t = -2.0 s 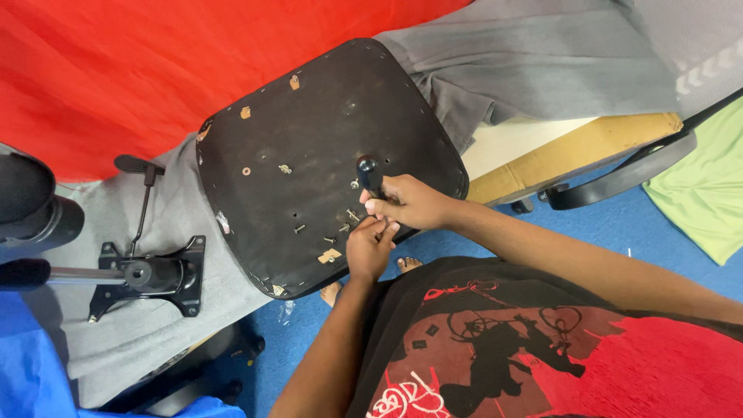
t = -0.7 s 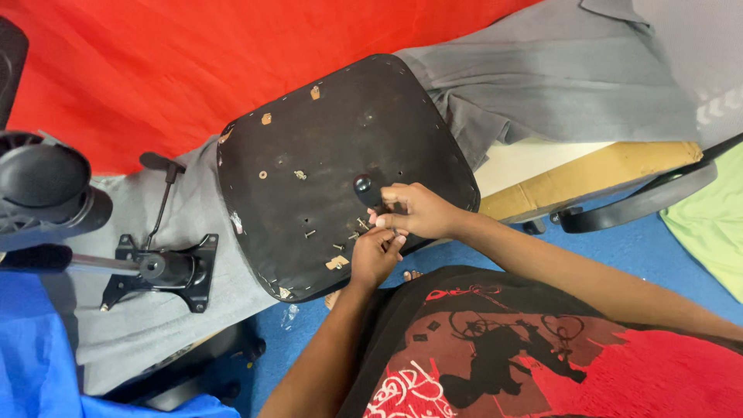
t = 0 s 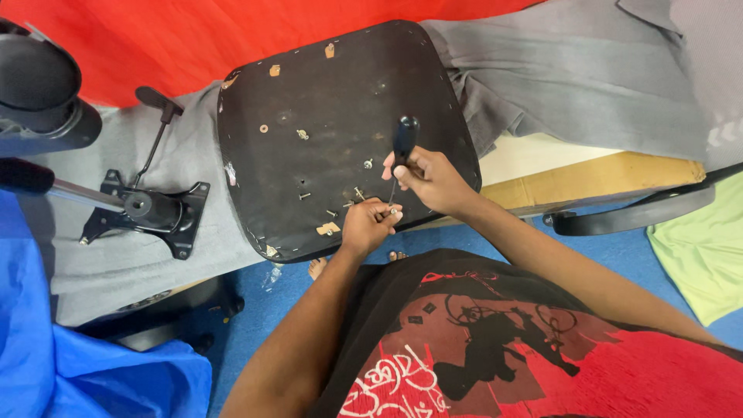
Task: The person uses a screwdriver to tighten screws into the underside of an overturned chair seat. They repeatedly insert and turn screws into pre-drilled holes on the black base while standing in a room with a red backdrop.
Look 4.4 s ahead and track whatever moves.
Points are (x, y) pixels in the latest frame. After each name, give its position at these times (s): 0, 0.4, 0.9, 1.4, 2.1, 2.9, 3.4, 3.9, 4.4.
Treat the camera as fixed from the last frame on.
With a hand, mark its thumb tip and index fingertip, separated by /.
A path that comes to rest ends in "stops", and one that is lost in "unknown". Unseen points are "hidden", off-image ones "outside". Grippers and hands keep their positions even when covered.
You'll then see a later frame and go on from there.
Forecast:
black-handled screwdriver: (402, 153) (394, 163) (392, 170) (392, 174) (387, 175) (388, 163) (390, 163) (392, 168) (393, 159)
right hand: (396, 170)/(390, 164) (392, 181)/(383, 176) (388, 188)/(381, 181) (384, 199)/(385, 188) (380, 197)/(380, 185) (386, 180)/(379, 169) (383, 183)/(383, 168) (380, 193)/(387, 176) (386, 179)/(381, 172)

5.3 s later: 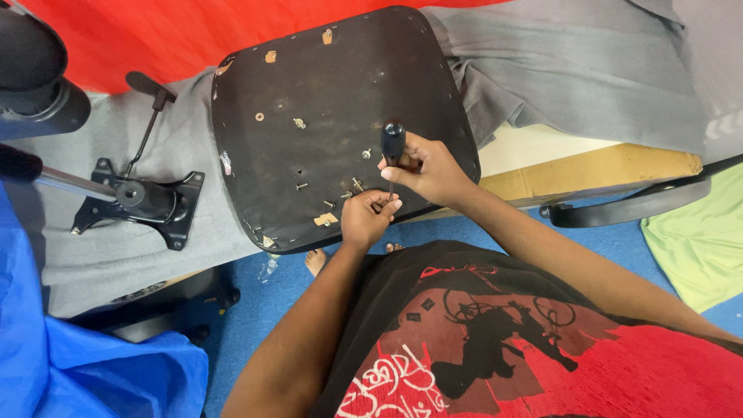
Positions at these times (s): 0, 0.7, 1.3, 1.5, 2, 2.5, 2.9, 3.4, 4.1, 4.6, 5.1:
black-handled screwdriver: (392, 152) (391, 157) (386, 163) (385, 168) (380, 169) (383, 164) (384, 161) (382, 173) (395, 176) (396, 159) (397, 161)
right hand: (384, 174)/(387, 164) (384, 181)/(386, 168) (385, 187)/(375, 170) (379, 196)/(369, 169) (388, 188)/(367, 176) (385, 183)/(369, 169) (383, 188)/(375, 173) (375, 201)/(368, 175) (372, 200)/(405, 181) (386, 174)/(384, 155) (383, 184)/(393, 172)

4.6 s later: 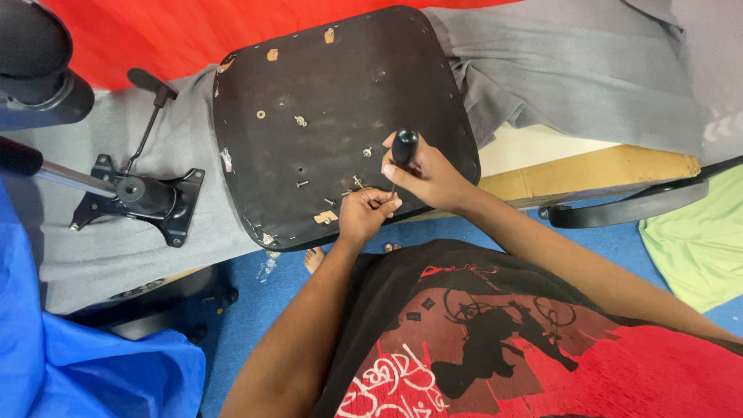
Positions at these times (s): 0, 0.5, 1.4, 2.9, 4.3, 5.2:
black-handled screwdriver: (401, 158) (400, 160) (395, 154) (417, 164) (424, 162) (409, 155)
right hand: (390, 172)/(389, 153) (386, 183)/(396, 171) (392, 173)/(382, 156) (393, 173)/(410, 170) (399, 163)/(422, 171) (437, 129)/(412, 126)

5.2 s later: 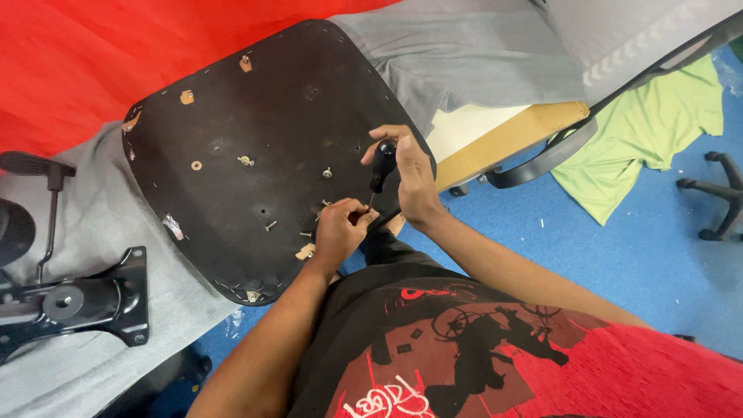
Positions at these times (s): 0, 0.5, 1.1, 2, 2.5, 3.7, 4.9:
black-handled screwdriver: (381, 170) (374, 178) (366, 178) (363, 190) (366, 189) (361, 190) (359, 180)
right hand: (405, 138)/(374, 139) (376, 149)/(366, 161) (363, 145)/(355, 164) (350, 169)/(351, 181) (356, 171)/(353, 195) (348, 165)/(351, 173) (359, 148)/(340, 166)

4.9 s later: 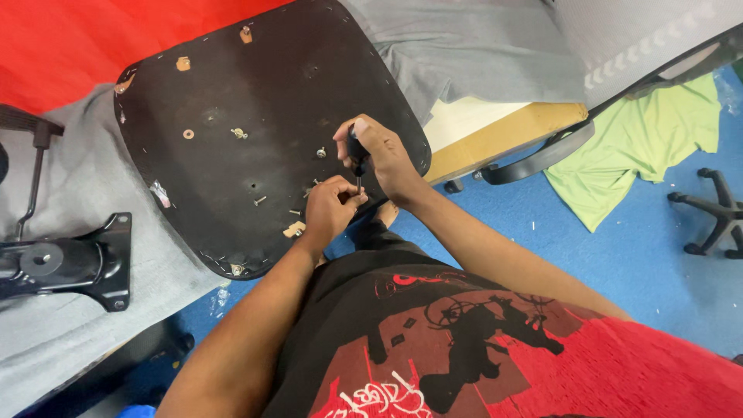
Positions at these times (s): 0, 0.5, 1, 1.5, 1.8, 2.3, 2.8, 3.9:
black-handled screwdriver: (359, 156) (363, 157) (368, 151) (368, 162) (362, 165) (372, 164) stops
right hand: (361, 122)/(340, 140) (358, 118)/(359, 129) (378, 111)/(354, 133) (356, 136)/(349, 147) (348, 128)/(344, 154) (364, 143)/(365, 161) (359, 138)/(348, 155) (364, 118)/(349, 144)

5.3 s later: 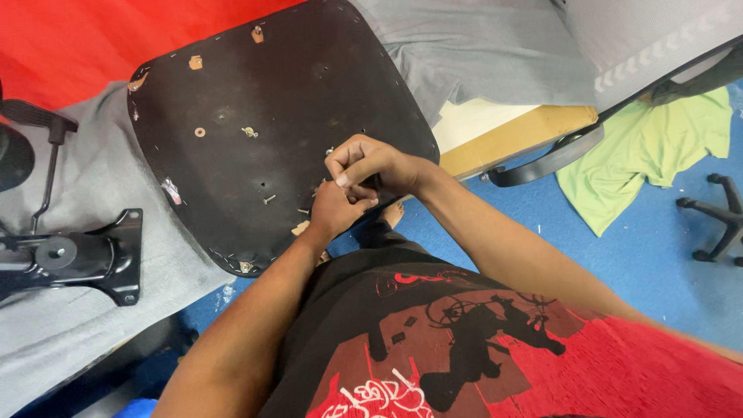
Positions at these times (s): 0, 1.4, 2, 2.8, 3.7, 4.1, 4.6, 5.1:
black-handled screwdriver: (367, 181) (379, 156) (388, 158) (371, 152) (364, 154) (377, 153) (366, 164) (373, 167)
right hand: (344, 183)/(359, 186) (389, 117)/(360, 139) (388, 133)/(367, 132) (371, 110)/(358, 124) (341, 141)/(329, 154) (354, 118)/(352, 147) (344, 157)/(334, 167) (357, 146)/(353, 159)

